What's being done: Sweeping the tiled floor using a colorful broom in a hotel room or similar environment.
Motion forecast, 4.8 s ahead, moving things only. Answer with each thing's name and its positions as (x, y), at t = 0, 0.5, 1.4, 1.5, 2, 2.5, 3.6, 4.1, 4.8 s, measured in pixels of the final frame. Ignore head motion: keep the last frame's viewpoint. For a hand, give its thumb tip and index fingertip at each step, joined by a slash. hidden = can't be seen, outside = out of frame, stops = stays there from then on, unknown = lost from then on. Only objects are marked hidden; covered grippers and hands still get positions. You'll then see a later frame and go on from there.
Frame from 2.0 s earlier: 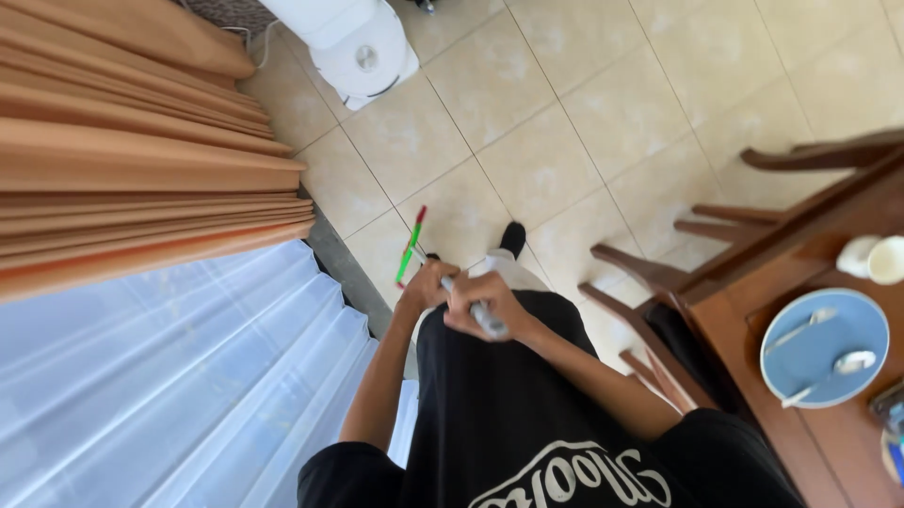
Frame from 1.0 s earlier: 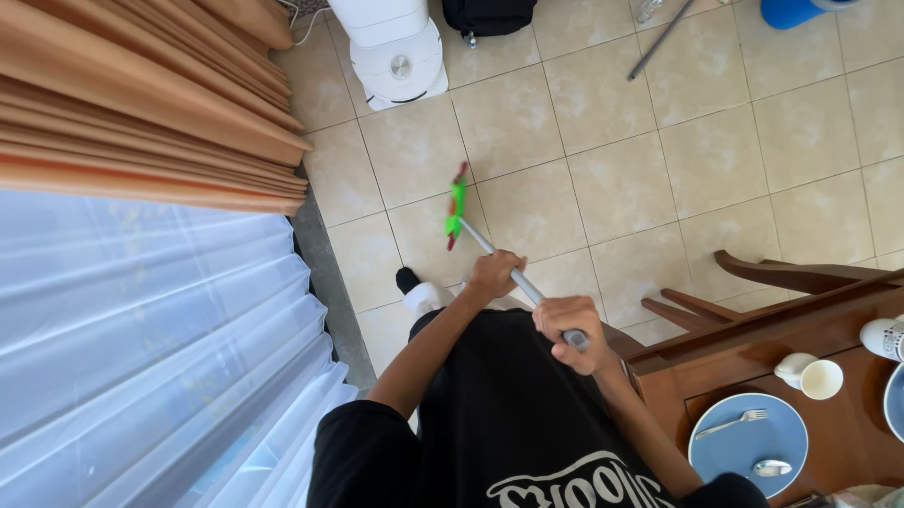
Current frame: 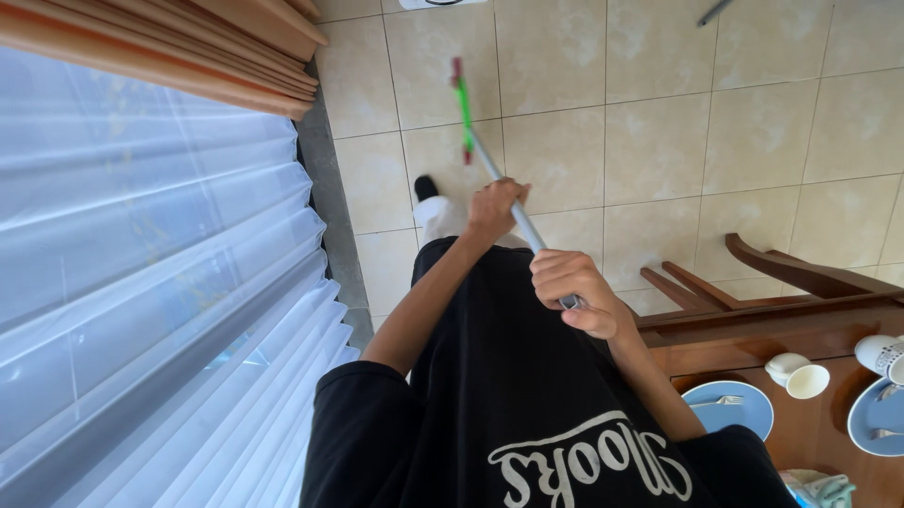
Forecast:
colorful broom with gray handle: (489, 162) (388, 128) (362, 132) (359, 143) (495, 123) (397, 113) (493, 176) (517, 205) (438, 289)
left hand: (531, 191)/(517, 203) (434, 165)/(432, 167) (422, 165)/(412, 173) (413, 169)/(403, 175) (514, 171)/(504, 175) (451, 161)/(447, 173) (518, 204)/(521, 209) (532, 238)/(538, 232) (485, 265)/(490, 272)
right hand: (556, 310)/(565, 300) (467, 200)/(480, 210) (464, 176)/(467, 195) (436, 184)/(450, 192) (448, 216)/(454, 221) (442, 225)/(466, 224) (624, 289)/(628, 276) (593, 294)/(603, 294) (555, 337)/(563, 329)

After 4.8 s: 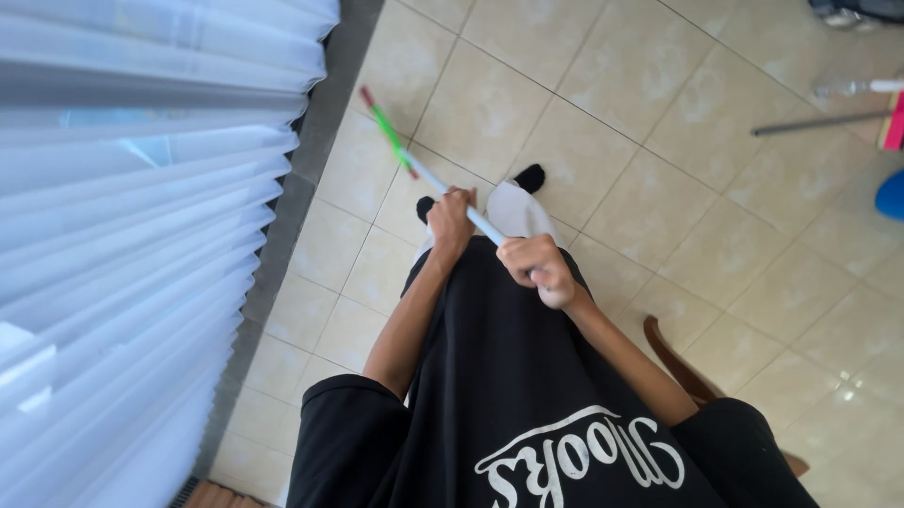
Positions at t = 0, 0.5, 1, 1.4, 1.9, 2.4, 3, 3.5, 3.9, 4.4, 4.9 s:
colorful broom with gray handle: (429, 176) (354, 204) (440, 193) (315, 256) (348, 240) (352, 229) (276, 288) (324, 239) (297, 295) (385, 200) (349, 234)
left hand: (475, 194)/(474, 203) (407, 211)/(406, 220) (497, 211)/(479, 217) (388, 241)/(388, 252) (411, 237)/(409, 250) (420, 226)/(414, 242) (345, 262)/(348, 276) (397, 226)/(395, 240) (358, 268)/(363, 283) (443, 186)/(447, 200) (414, 207)/(420, 227)
right hand: (532, 273)/(537, 276) (403, 290)/(417, 286) (401, 338)/(427, 335) (384, 324)/(394, 316) (375, 345)/(387, 342) (353, 392)/(371, 376) (316, 356)/(333, 347) (324, 386)/(334, 373) (349, 346)/(357, 337) (418, 305)/(428, 302) (408, 327)/(415, 306)

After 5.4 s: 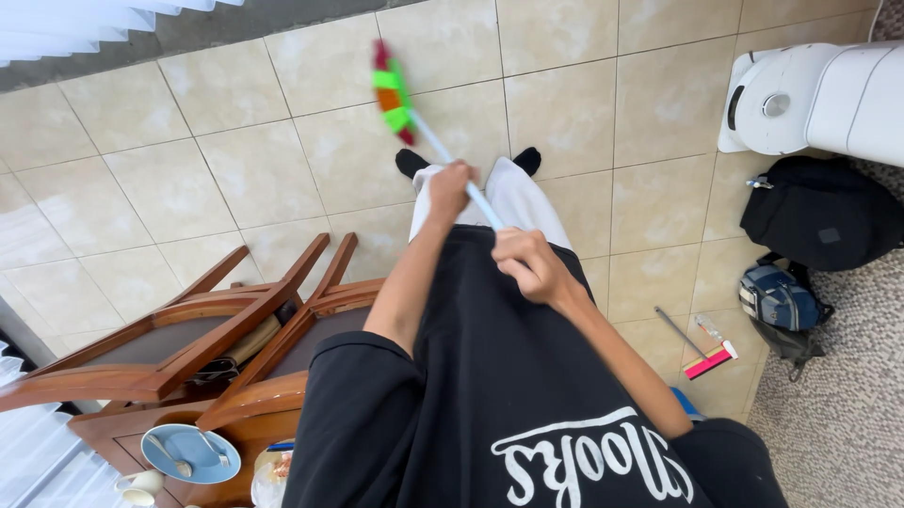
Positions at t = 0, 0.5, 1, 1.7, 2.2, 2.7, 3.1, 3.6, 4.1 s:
colorful broom with gray handle: (438, 147) (446, 148) (265, 157) (420, 113) (361, 87) (567, 48) (571, 12) (529, 104) (359, 176)
left hand: (468, 178)/(468, 180) (496, 169)/(479, 184) (349, 163)/(346, 175) (468, 164)/(451, 173) (420, 133)/(411, 139) (575, 131)/(565, 121) (557, 94)/(550, 79) (471, 102)/(470, 69) (371, 183)/(355, 161)
right hand: (503, 269)/(512, 267) (439, 306)/(456, 295) (358, 229)/(369, 229) (408, 268)/(431, 263) (457, 182)/(468, 183) (641, 191)/(600, 196) (590, 83)/(595, 62) (485, 60)/(466, 87) (369, 152)/(354, 154)

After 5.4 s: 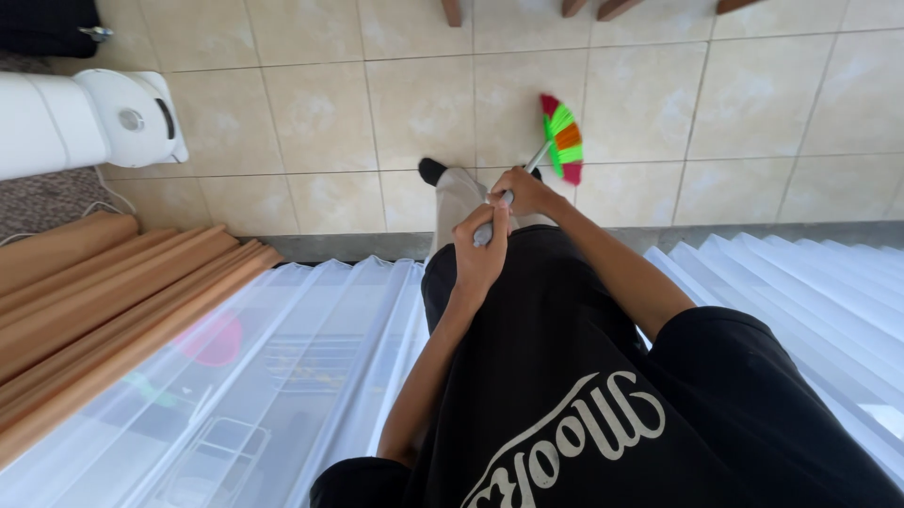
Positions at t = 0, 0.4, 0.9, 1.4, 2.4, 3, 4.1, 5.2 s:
colorful broom with gray handle: (534, 162) (370, 137) (397, 111) (483, 9) (442, 106) (438, 161) (394, 155) (447, 169)
left hand: (500, 202)/(505, 223) (432, 197)/(426, 216) (328, 195)/(342, 218) (434, 160)/(450, 175) (441, 258)/(466, 250) (450, 259)/(461, 259) (436, 208)/(449, 227) (469, 227)/(450, 249)
right hand: (487, 198)/(507, 202) (370, 177)/(393, 183) (385, 170)/(405, 171) (480, 90)/(482, 74) (489, 163)/(476, 160) (481, 197)/(477, 193) (443, 197)/(445, 190) (433, 189)/(445, 197)

